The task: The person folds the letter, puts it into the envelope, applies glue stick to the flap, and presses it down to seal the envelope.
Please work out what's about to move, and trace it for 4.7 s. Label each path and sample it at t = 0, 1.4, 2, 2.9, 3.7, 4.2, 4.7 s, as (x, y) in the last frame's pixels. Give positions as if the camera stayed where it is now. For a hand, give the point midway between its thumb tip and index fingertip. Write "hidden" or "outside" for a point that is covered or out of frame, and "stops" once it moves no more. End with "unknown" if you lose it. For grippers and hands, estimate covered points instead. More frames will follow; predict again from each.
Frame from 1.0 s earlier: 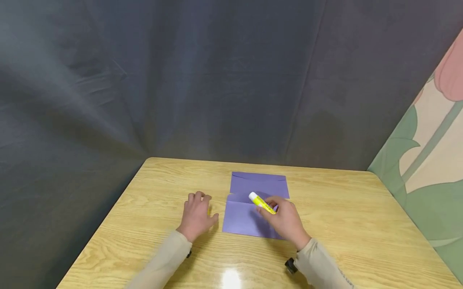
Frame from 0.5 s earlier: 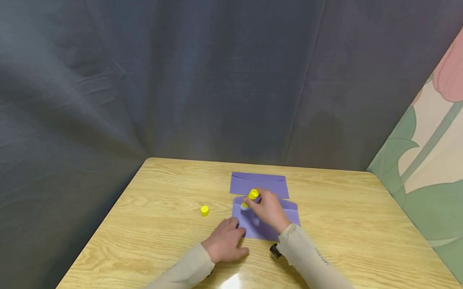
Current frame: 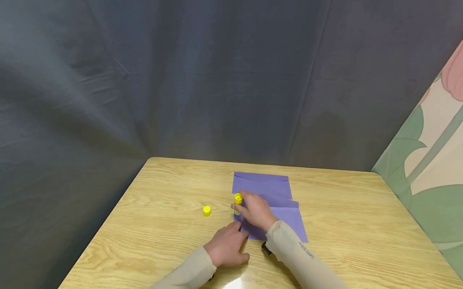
yellow glue stick: (238, 204) (245, 206) (252, 208) (257, 208) (260, 206) (261, 206) (269, 207)
right hand: (240, 204) (247, 207) (255, 208) (258, 208) (262, 207) (263, 207) (269, 208)

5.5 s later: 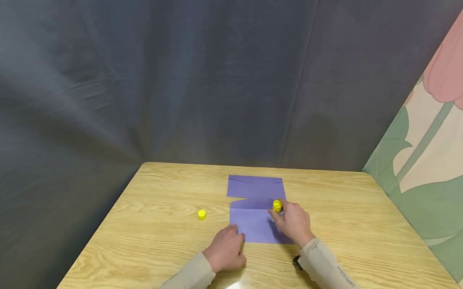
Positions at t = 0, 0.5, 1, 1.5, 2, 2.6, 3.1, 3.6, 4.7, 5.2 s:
yellow glue stick: (276, 210) (252, 209) (287, 209) (280, 209) (287, 209) (290, 206) (287, 208) (252, 208) (271, 210) (274, 209)
right hand: (276, 210) (254, 209) (288, 207) (283, 209) (292, 206) (291, 207) (289, 207) (253, 210) (273, 210) (276, 209)

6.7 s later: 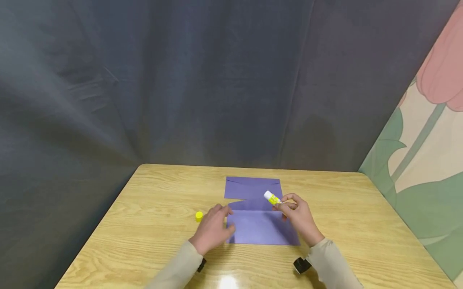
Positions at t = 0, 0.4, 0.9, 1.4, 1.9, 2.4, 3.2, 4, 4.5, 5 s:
yellow glue stick: (276, 203) (274, 209) (257, 214) (248, 216) (251, 220) (265, 214) (309, 204) stops
yellow glue stick cap: (199, 216) (200, 216) (229, 209) (235, 206) (240, 210) (265, 202) (312, 196) stops
purple envelope: (261, 226) (261, 226) (261, 226) (261, 226) (261, 226) (261, 226) (252, 226) stops
left hand: (237, 220) (209, 216) (232, 209) (241, 206) (247, 210) (251, 215) (236, 218) (235, 227) (247, 230) (237, 229)
right hand: (283, 204) (283, 215) (261, 215) (253, 220) (254, 221) (269, 215) (314, 205) (274, 224) (255, 226) (274, 227)

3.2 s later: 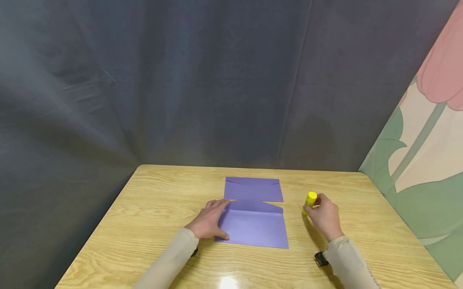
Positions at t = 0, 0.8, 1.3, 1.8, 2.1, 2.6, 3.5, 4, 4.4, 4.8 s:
left hand: (235, 219) (234, 228) (247, 231) (236, 230) (250, 232) (234, 228) (227, 228) (228, 225) (229, 222) (241, 226)
right hand: (314, 205) (274, 225) (255, 227) (273, 227) (258, 228) (274, 227) (284, 227) (284, 223) (285, 222) (271, 222)

